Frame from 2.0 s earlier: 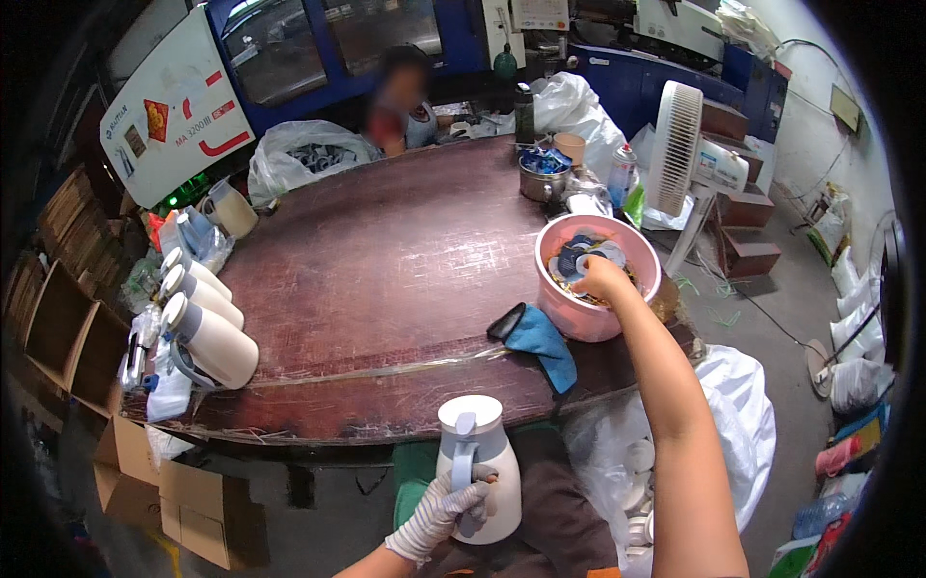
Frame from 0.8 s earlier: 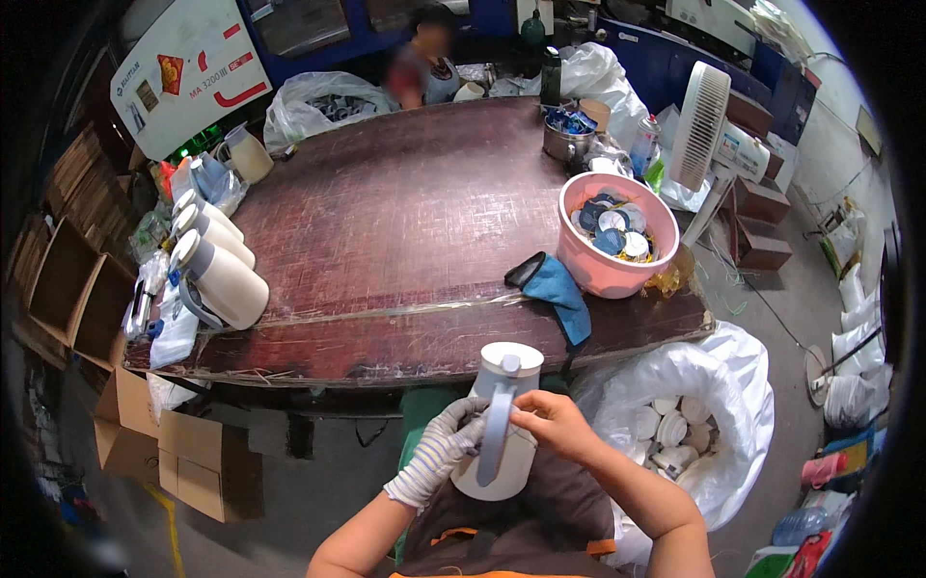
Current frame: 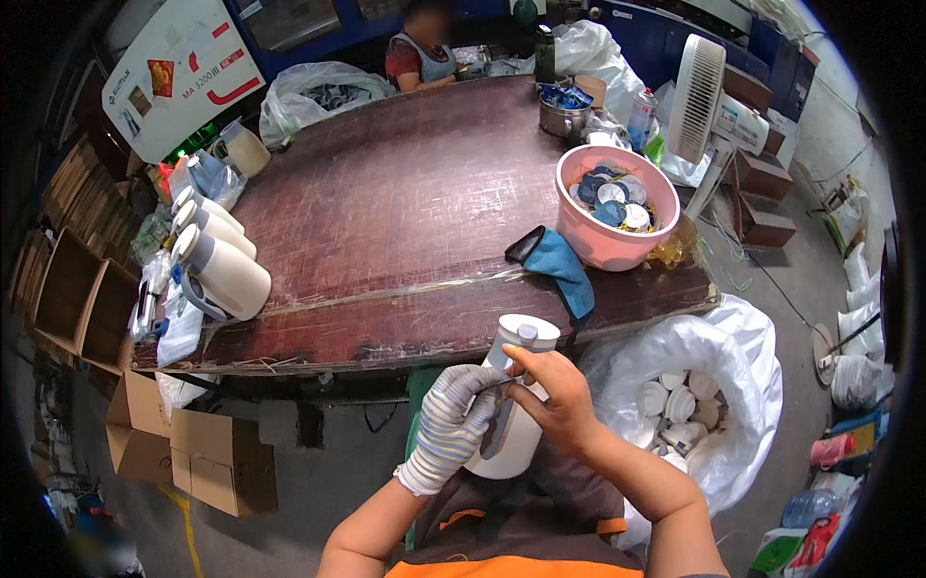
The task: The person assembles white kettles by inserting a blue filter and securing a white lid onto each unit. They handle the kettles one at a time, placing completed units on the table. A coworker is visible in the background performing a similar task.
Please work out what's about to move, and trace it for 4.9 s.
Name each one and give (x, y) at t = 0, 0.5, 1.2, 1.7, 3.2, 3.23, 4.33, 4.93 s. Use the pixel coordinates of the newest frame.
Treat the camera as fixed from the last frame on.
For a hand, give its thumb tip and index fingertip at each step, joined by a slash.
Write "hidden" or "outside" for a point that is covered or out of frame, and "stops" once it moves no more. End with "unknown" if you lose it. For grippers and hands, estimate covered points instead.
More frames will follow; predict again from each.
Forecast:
white kettle with gray handle: (509, 409) (501, 414) (489, 425) (468, 425) (288, 159) stops
round tag with gold string: (502, 381) (566, 362) (496, 451) (457, 409) hidden hidden hidden hidden
left hand: (488, 394)/(492, 372) (475, 392)/(465, 372) (462, 391)/(454, 376) (412, 412)/(399, 387) (300, 292)/(280, 287) (300, 293)/(282, 289) (297, 295)/(292, 295) (297, 295)/(292, 295)
right hand: (511, 388)/(507, 347) (569, 357)/(568, 341) (503, 460)/(517, 453) (532, 442)/(528, 438) (530, 343)/(528, 335) (532, 328)/(530, 321) (522, 300)/(519, 294) (521, 300)/(519, 294)

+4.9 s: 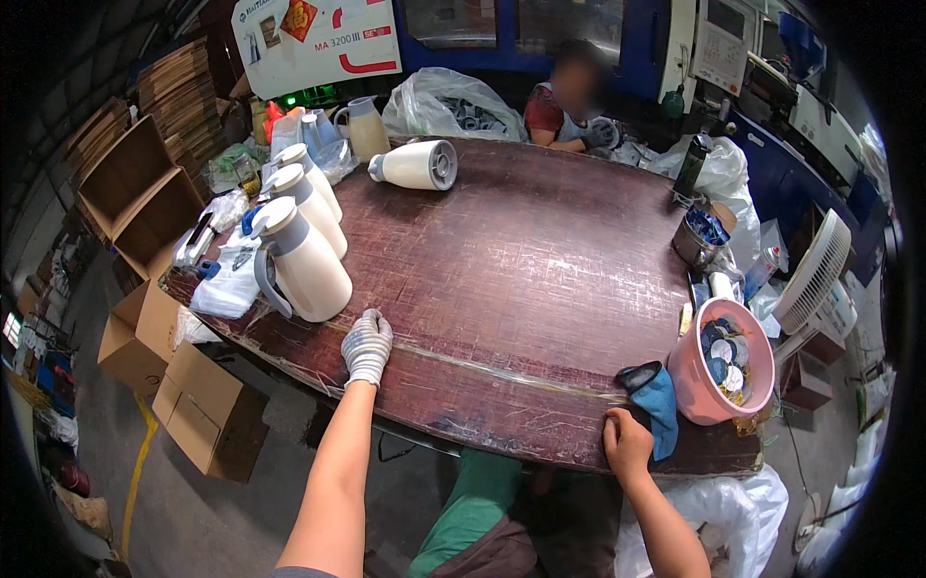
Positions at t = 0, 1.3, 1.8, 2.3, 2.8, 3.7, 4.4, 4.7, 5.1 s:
white kettle with gray handle: hidden (621, 189) (621, 189) (633, 212) (600, 495) (579, 554) (555, 559) (549, 573) (559, 559)
white kettle lid: hidden hidden hidden hidden hidden (652, 548) (583, 561) outside (590, 553)
left hand: (382, 319)/(375, 315) (380, 318)/(375, 317) (380, 322)/(377, 321) (380, 320)/(375, 320) (508, 423)/(500, 388) (547, 552)/(551, 531) (535, 539)/(546, 521) (556, 498)/(560, 486) (537, 522)/(546, 498)
right hand: (610, 422)/(611, 415) (607, 421)/(610, 415) (623, 242)/(641, 206) (634, 232)/(648, 230) (646, 474)/(660, 455) (667, 556)/(662, 518) outside/(571, 553) outside/(522, 568) (566, 569)/(587, 525)

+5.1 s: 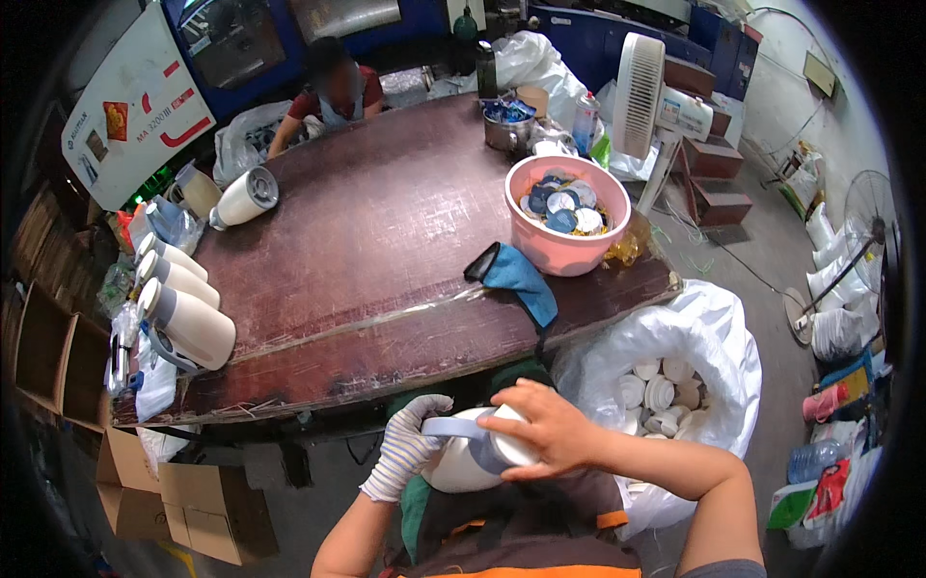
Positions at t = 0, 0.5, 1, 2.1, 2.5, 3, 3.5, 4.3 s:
white kettle with gray handle: (467, 451) (466, 462) (477, 448) (487, 407) (487, 409) (487, 416) (481, 418) (490, 425)
white kettle lid: (514, 436) (499, 459) (510, 407) (478, 342) (477, 344) (483, 347) stops
round tag with gold string: hidden hidden hidden (560, 205) (571, 175) (510, 402) (429, 398) (468, 395)
left hand: (458, 432)/(453, 407) (452, 415)/(449, 395) (511, 478)/(510, 455) (481, 407)/(491, 410) (479, 408)/(489, 411) (461, 401)/(478, 400) (428, 400)/(428, 395) (483, 420)/(464, 389)
right hand: (504, 462)/(488, 412) (496, 502)/(469, 454) (494, 418)/(492, 392) (566, 239)/(557, 215) (575, 175)/(574, 175) (507, 404)/(508, 392) (517, 399)/(507, 401) (475, 400)/(464, 375)

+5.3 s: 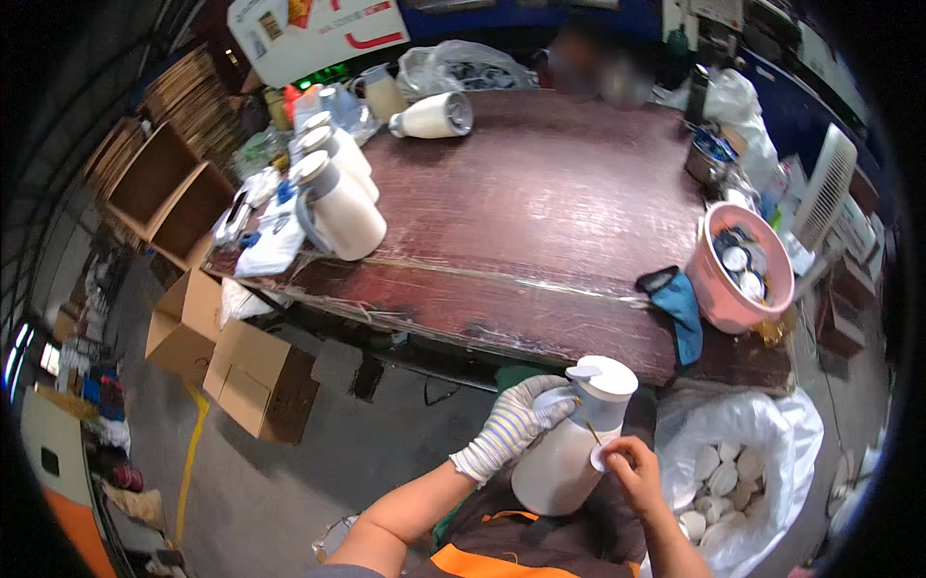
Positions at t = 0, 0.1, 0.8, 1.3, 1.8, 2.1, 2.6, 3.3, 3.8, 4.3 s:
white kettle with gray handle: (572, 441) (565, 435) (393, 214) (385, 228) stops
white kettle lid: (606, 376) (591, 368) (363, 164) stops
round tag with gold string: (600, 457) (575, 428) hidden hidden hidden hidden hidden hidden hidden hidden
metal stool with gray padded seat: (336, 538) (336, 538) (336, 538) (336, 538) (349, 546) (338, 529) (342, 542) (295, 476) (306, 494) (306, 494)
left hand: (573, 404)/(570, 384) (555, 402)/(551, 377) (378, 241)/(347, 231) (445, 541)/(445, 542) (417, 520)/(414, 521) (388, 536)/(381, 537) (380, 531)/(382, 531) (277, 438)/(280, 442) (243, 351)/(244, 357) (196, 321)/(193, 323)
right hand: (610, 458)/(607, 448) (612, 457)/(610, 441) (617, 460)/(615, 452) (600, 478)/(598, 481) (559, 460)/(562, 471) (535, 443)/(544, 461) (313, 340)/(312, 338) (259, 277)/(249, 277) (254, 284)/(247, 283) (211, 269)/(206, 262)

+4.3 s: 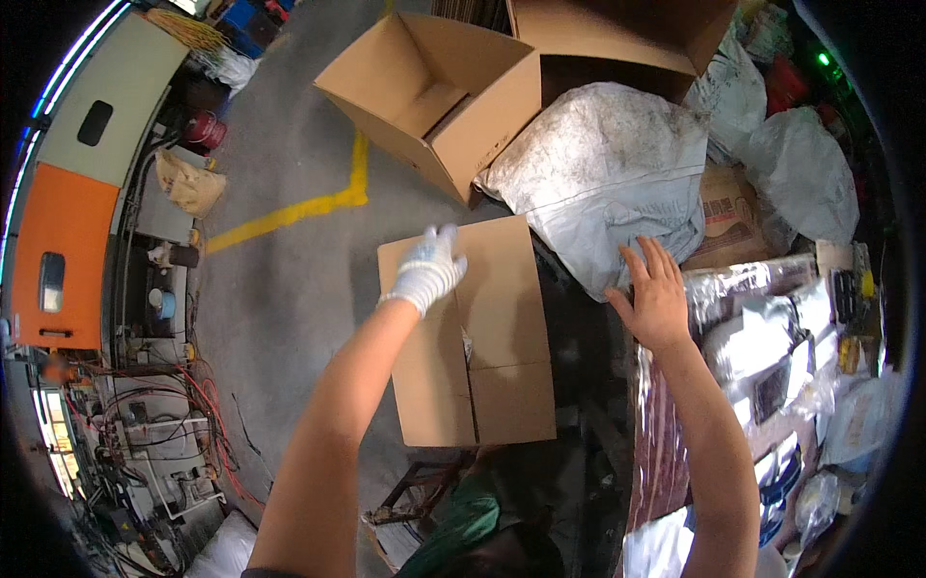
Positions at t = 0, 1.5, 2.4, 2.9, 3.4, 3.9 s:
open cardboard box: (434, 98) (398, 86) (467, 318) (471, 340) (412, 361) (439, 305)
left hand: (462, 260)/(451, 235) (288, 117)/(276, 119) (433, 444)/(440, 423) (428, 458)/(441, 441) (448, 478)/(482, 458) (435, 405)/(449, 358)
right hand: (619, 298)/(629, 259) (614, 296)/(613, 286) outside outside outside outside

